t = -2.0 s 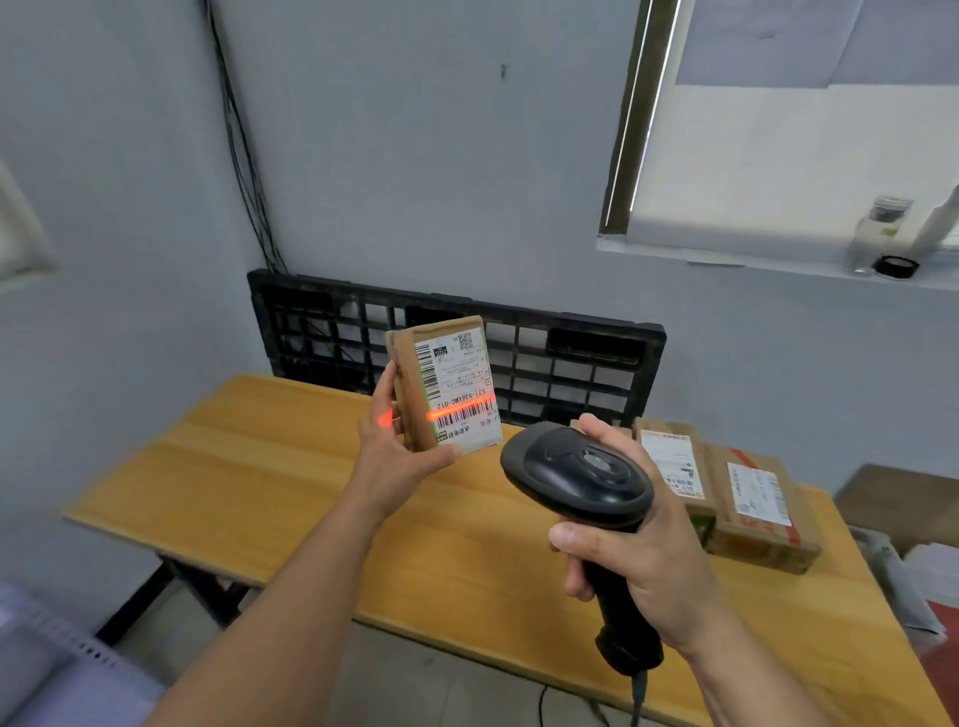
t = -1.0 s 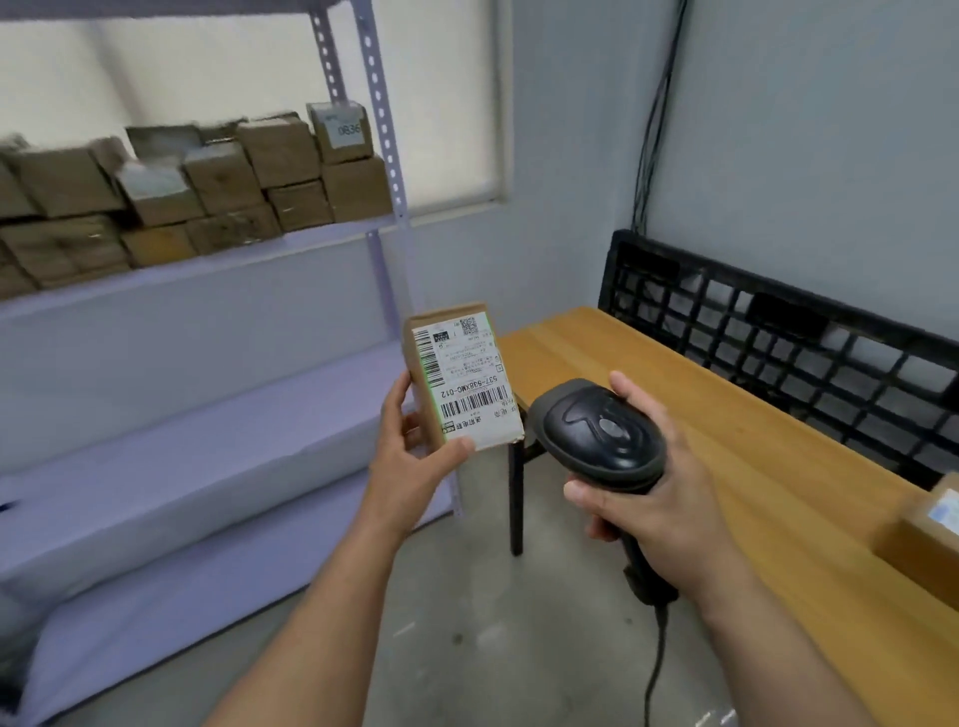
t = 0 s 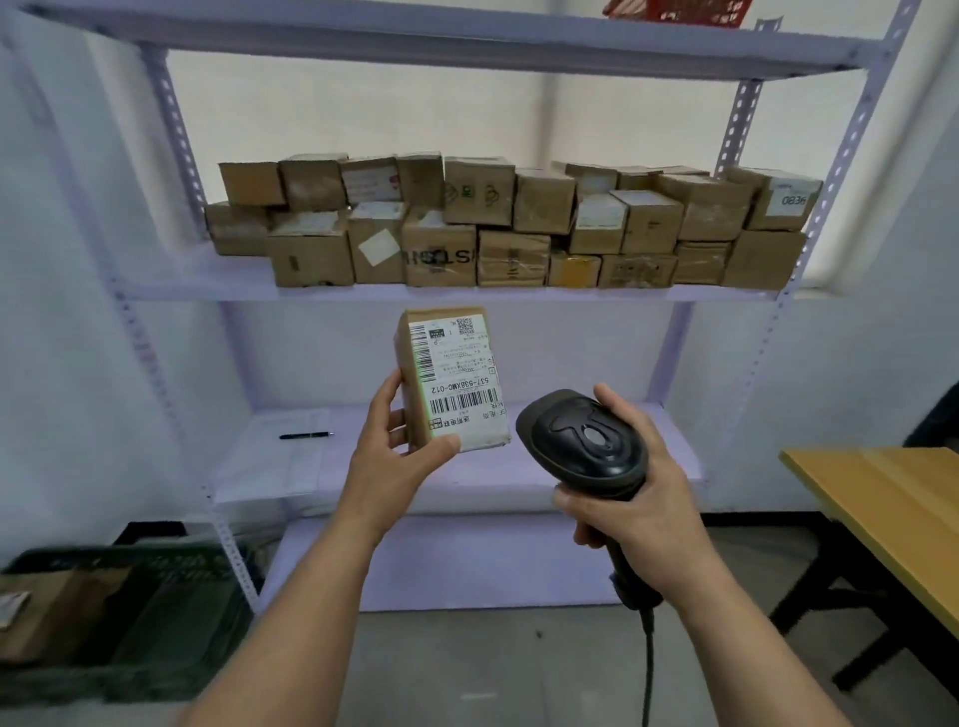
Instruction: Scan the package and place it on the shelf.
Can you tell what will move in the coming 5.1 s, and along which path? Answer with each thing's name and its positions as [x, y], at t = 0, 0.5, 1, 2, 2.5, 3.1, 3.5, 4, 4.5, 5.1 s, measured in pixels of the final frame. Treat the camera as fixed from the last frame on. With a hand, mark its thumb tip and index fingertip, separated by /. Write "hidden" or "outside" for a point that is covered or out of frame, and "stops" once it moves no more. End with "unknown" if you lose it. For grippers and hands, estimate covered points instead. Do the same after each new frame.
black barcode scanner: [590, 468] [476, 329] [470, 264] [464, 257] [491, 307] [676, 421] outside outside hidden hidden
small narrow cardboard box with white label: [453, 379] [369, 261] [396, 167] [413, 181] [408, 185] hidden hidden hidden hidden hidden
left hand: [449, 436]/[408, 370] [375, 304]/[330, 253] [397, 188]/[369, 157] [416, 190]/[386, 141] [466, 308]/[458, 277] [623, 425]/[623, 384] [870, 566]/[863, 499] outside outside outside
right hand: [554, 501]/[588, 390] [452, 359]/[475, 272] [450, 290]/[471, 214] [445, 280]/[469, 210] [470, 324]/[508, 262] [639, 435]/[714, 366] [945, 618]/outside outside unknown

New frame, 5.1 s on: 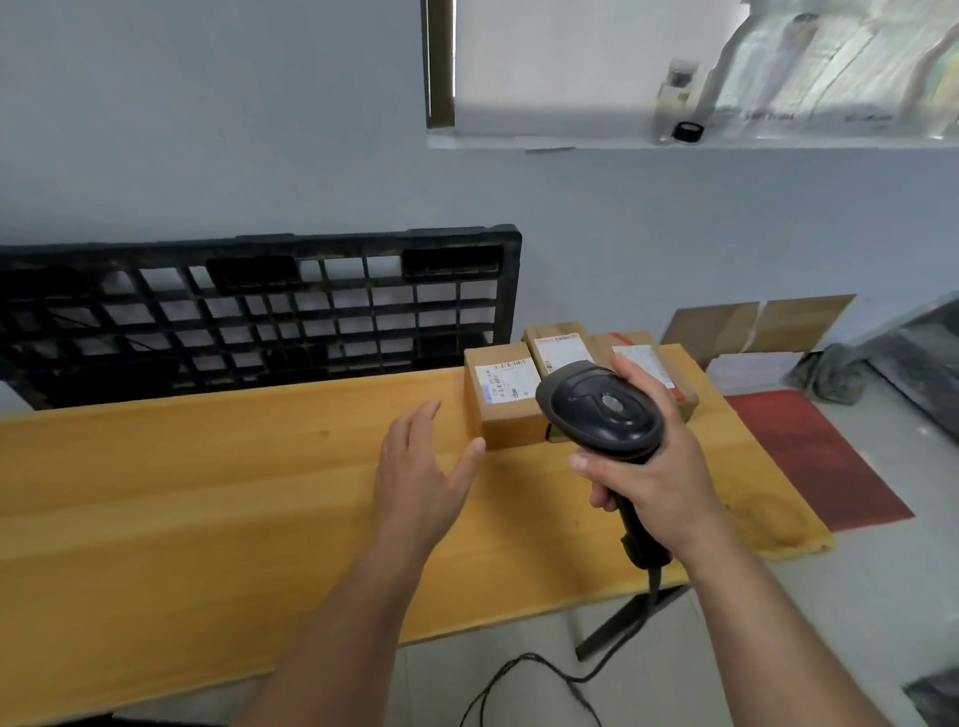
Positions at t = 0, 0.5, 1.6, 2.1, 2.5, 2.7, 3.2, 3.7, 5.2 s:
black barcode scanner: [607, 432] [584, 365] [553, 369] [517, 391] [487, 430] [489, 448] [563, 541] outside hidden
cardboard box with orange tape: [503, 393] [503, 393] [461, 388] [369, 380] [327, 390] [312, 396] [271, 512] outside hidden
left hand: [474, 435]/[435, 390] [487, 381]/[464, 378] [474, 422]/[409, 361] [384, 431]/[300, 360] [341, 447]/[241, 370] [330, 459]/[219, 382] [326, 588]/[127, 538] outside unknown
right hand: [567, 461]/[610, 358] [559, 389]/[576, 317] [532, 393]/[535, 319] [485, 434]/[495, 309] [443, 484]/[460, 341] [446, 513]/[455, 355] [518, 632]/[508, 426] outside unknown

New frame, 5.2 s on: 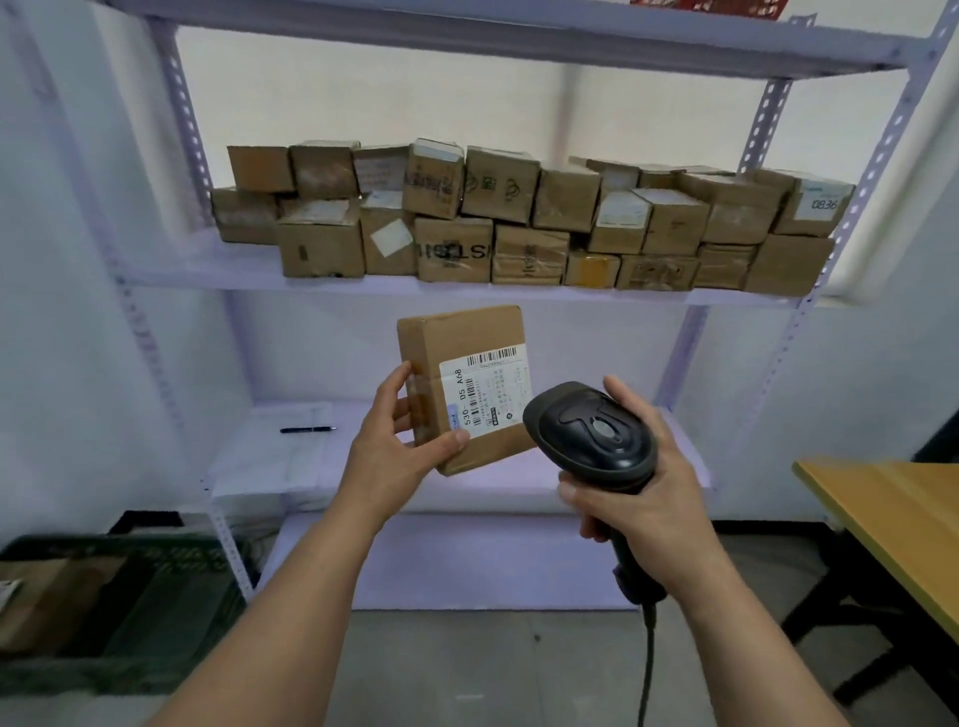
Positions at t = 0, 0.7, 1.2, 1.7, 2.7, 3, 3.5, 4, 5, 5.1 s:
black barcode scanner: [598, 459] [477, 306] [413, 263] [406, 269] [409, 276] [412, 282] [514, 367] [864, 567] outside outside
cardboard box with orange tape: [468, 387] [372, 229] [336, 144] [362, 170] [359, 167] [360, 170] [360, 170] hidden hidden hidden
left hand: [463, 432]/[412, 360] [368, 266]/[320, 213] [321, 159]/[298, 129] [359, 172]/[336, 129] [357, 181]/[313, 127] [353, 187]/[319, 140] [471, 344]/[464, 310] [730, 503]/[720, 446] outside outside
right hand: [560, 494]/[598, 383] [452, 335]/[475, 243] [394, 291]/[415, 209] [389, 297]/[409, 217] [392, 301]/[415, 222] [398, 310]/[415, 229] [487, 387]/[533, 312] [791, 571]/[919, 491] outside outside

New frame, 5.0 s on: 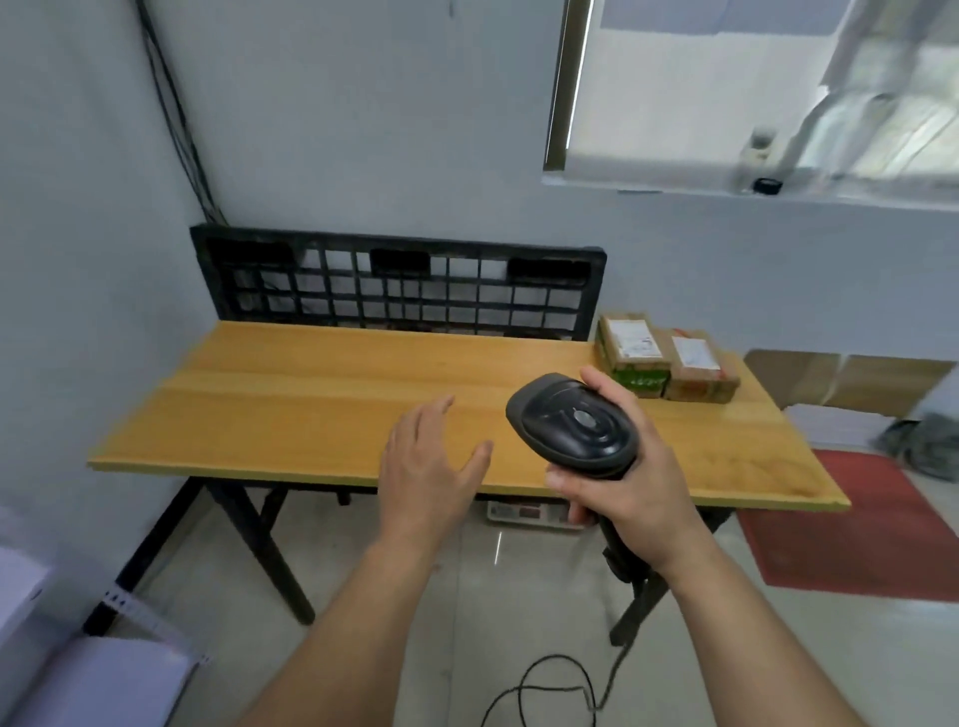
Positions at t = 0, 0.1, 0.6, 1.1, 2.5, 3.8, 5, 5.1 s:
black barcode scanner: [580, 447] [589, 411] [643, 340] [695, 315] [636, 316] [621, 305] [572, 387] [550, 404]
cardboard box with green tape: [631, 355] [631, 355] [631, 355] [631, 355] [566, 311] [453, 272] [368, 370] [331, 398]
left hand: [485, 437]/[448, 391] [499, 404]/[467, 363] [566, 335]/[540, 302] [625, 311]/[600, 291] [589, 350]/[542, 296] [486, 333]/[411, 262] [452, 439]/[312, 383] [426, 469]/[274, 426]
right hand: [538, 487]/[575, 368] [552, 447]/[583, 345] [617, 362]/[645, 288] [673, 331]/[690, 279] [618, 330]/[631, 279] [609, 327]/[595, 257] [554, 437]/[546, 321] [536, 458]/[520, 335]

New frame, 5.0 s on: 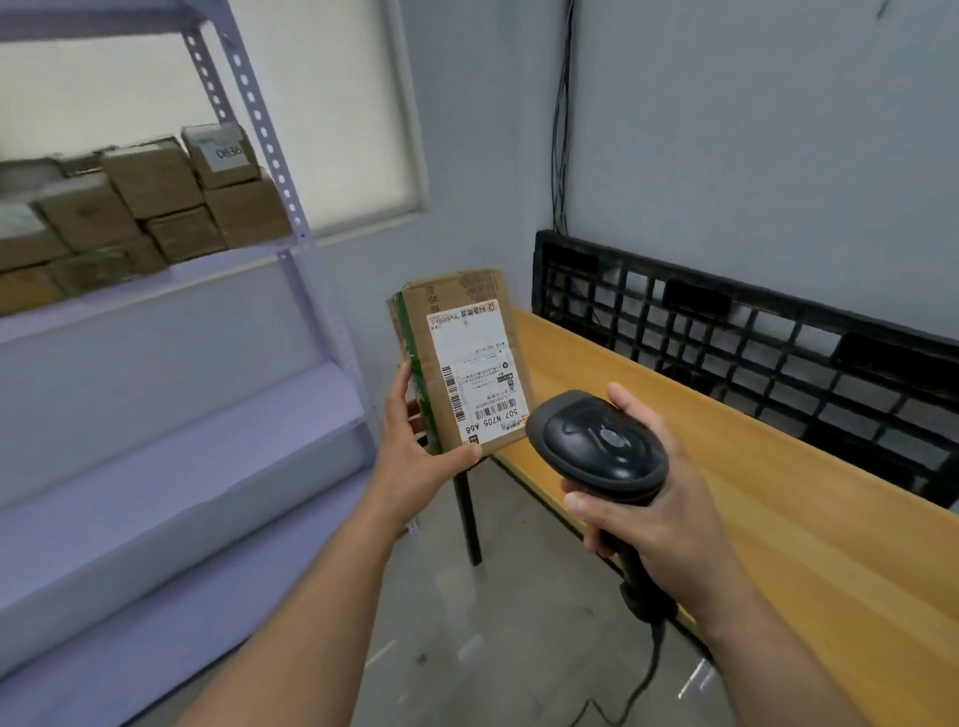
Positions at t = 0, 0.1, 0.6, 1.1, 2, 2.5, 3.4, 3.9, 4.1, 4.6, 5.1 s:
black barcode scanner: [604, 469] [557, 468] [182, 497] outside outside outside outside outside outside outside [84, 608]
cardboard box with green tape: [462, 364] [417, 371] [66, 425] outside outside outside outside outside outside hidden hidden
left hand: [487, 451]/[415, 355] [447, 457]/[375, 369] [126, 514]/[18, 438] outside outside outside outside outside outside outside [190, 523]/[179, 435]
right hand: [561, 506]/[603, 387] [518, 507]/[556, 386] [161, 549]/[161, 411] outside outside outside outside outside outside outside [79, 630]/[92, 505]

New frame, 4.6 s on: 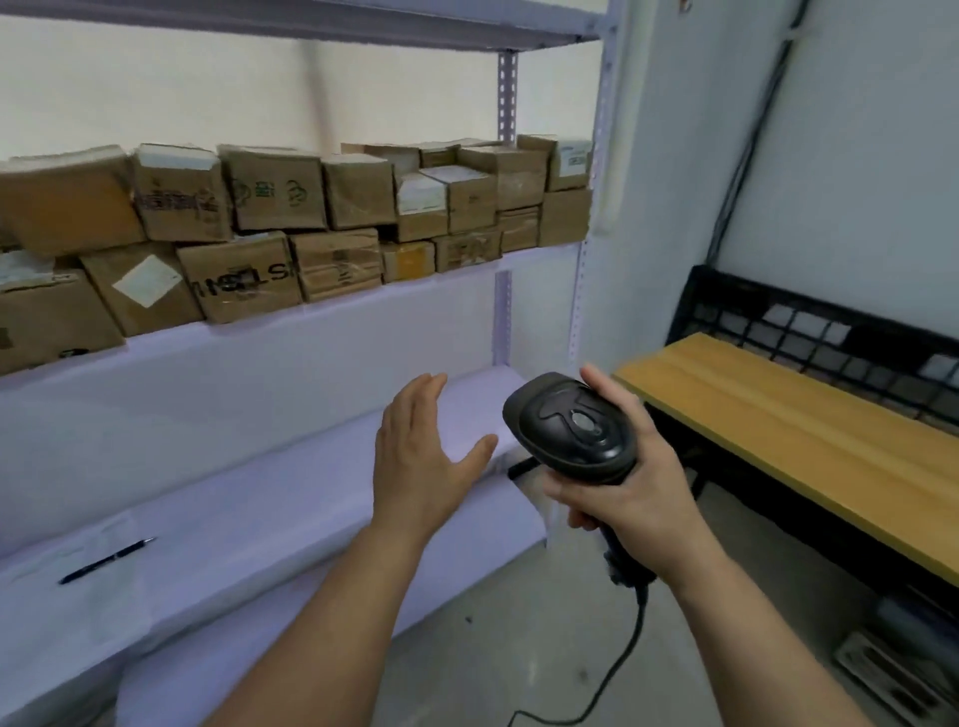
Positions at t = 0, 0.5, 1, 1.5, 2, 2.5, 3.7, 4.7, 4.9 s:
black barcode scanner: [578, 448] outside outside outside outside outside outside outside outside
left hand: [493, 435]/[441, 376] [802, 481]/[754, 402] outside outside outside outside outside outside outside
right hand: [545, 487]/[577, 371] [901, 551]/outside outside outside outside outside outside outside outside

